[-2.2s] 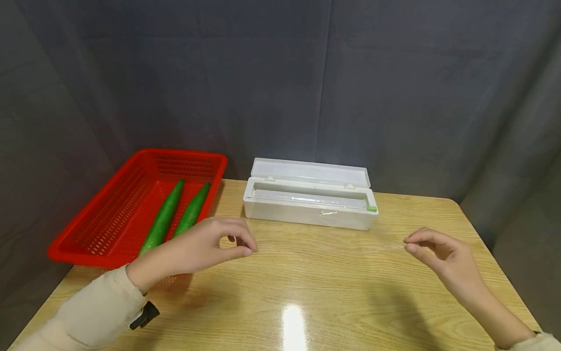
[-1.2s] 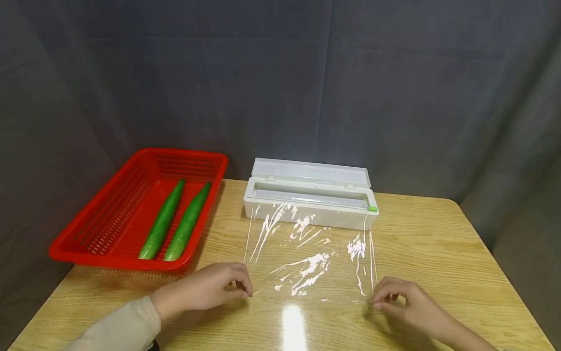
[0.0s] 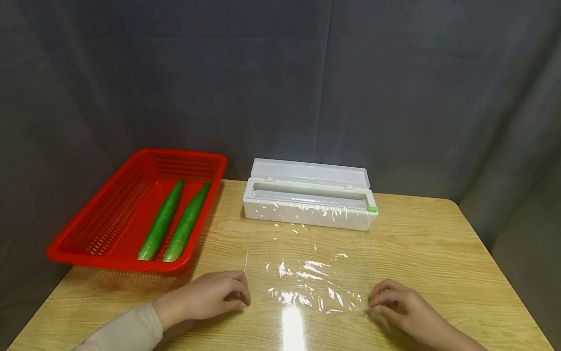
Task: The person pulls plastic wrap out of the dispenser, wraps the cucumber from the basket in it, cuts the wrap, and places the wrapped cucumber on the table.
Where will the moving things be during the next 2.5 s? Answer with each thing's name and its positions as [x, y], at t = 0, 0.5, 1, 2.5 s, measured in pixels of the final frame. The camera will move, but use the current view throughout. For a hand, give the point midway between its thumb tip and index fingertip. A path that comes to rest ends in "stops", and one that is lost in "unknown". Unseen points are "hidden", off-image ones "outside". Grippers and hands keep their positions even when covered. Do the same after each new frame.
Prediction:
left hand: [250, 299] [252, 300] [249, 295] [202, 175]
right hand: [366, 301] [370, 294] [375, 284] [380, 239]

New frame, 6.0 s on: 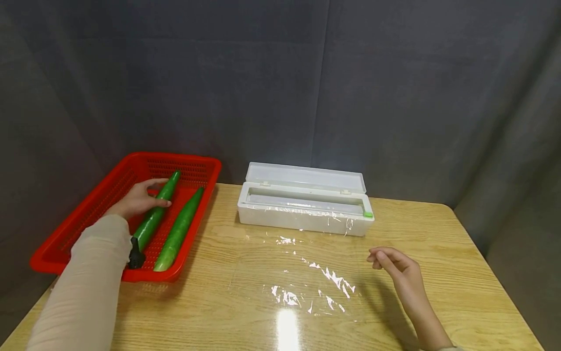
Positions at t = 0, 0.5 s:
left hand: [178, 191] [182, 180]

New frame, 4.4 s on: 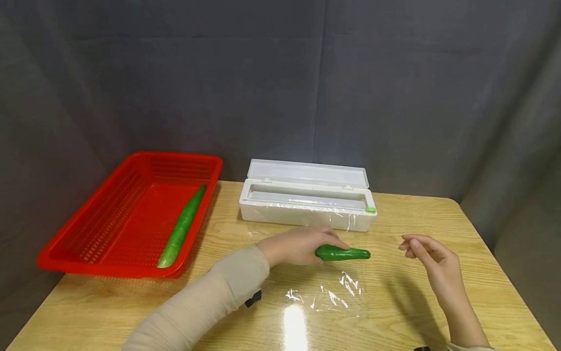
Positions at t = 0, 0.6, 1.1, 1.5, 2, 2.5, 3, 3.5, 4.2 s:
left hand: [334, 252] [337, 258] [336, 257] [334, 256] [316, 255] [288, 264] [253, 278] [240, 285] [239, 282]
right hand: [401, 237] [396, 237] [395, 237] [394, 238] [382, 243] [369, 263] [365, 283] [362, 296] [357, 305]

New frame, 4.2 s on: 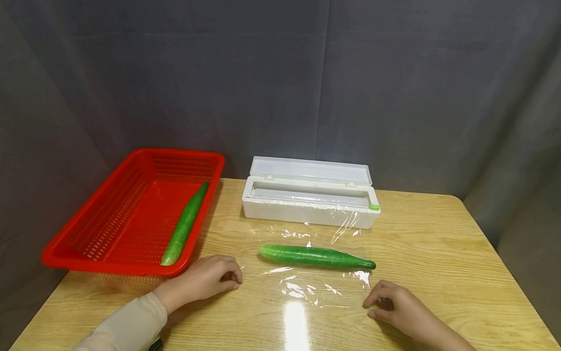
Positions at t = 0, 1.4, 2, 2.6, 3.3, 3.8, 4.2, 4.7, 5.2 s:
clear plastic wrap sheet: [309, 268] [311, 251] [311, 246] [313, 248] [313, 249] [313, 249] [313, 247] stops
left hand: [243, 279] [252, 251] [256, 230] [258, 235] [274, 248] [277, 250] [276, 244] [275, 236] [277, 241]
right hand: [361, 302] [370, 259] [366, 248] [368, 244] [354, 255] [353, 252] [354, 248] [353, 243] [357, 247]

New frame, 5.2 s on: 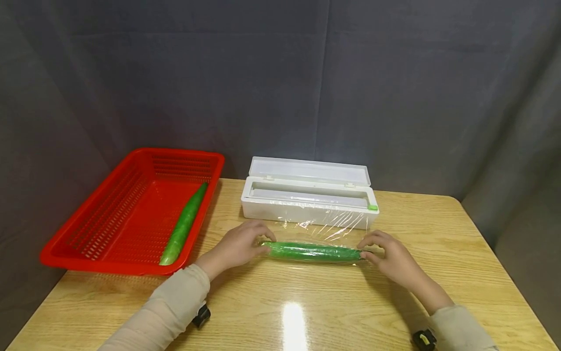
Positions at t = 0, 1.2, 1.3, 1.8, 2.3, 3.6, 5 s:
green cucumber: [315, 252] [316, 243] stops
left hand: [276, 241] [273, 232] [275, 233] [272, 233] [272, 231] [265, 222] [284, 222]
right hand: [356, 247] [355, 239] [354, 238] [355, 239] [353, 234] [371, 217] [365, 203]

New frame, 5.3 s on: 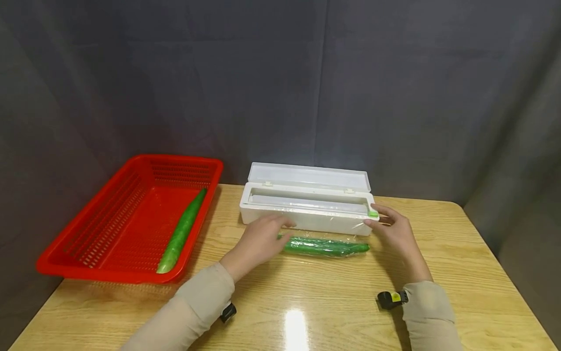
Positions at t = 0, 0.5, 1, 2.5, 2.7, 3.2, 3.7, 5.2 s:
left hand: [295, 227] [326, 222] [352, 217] [373, 211] [373, 212] [374, 211] [371, 211] [368, 212]

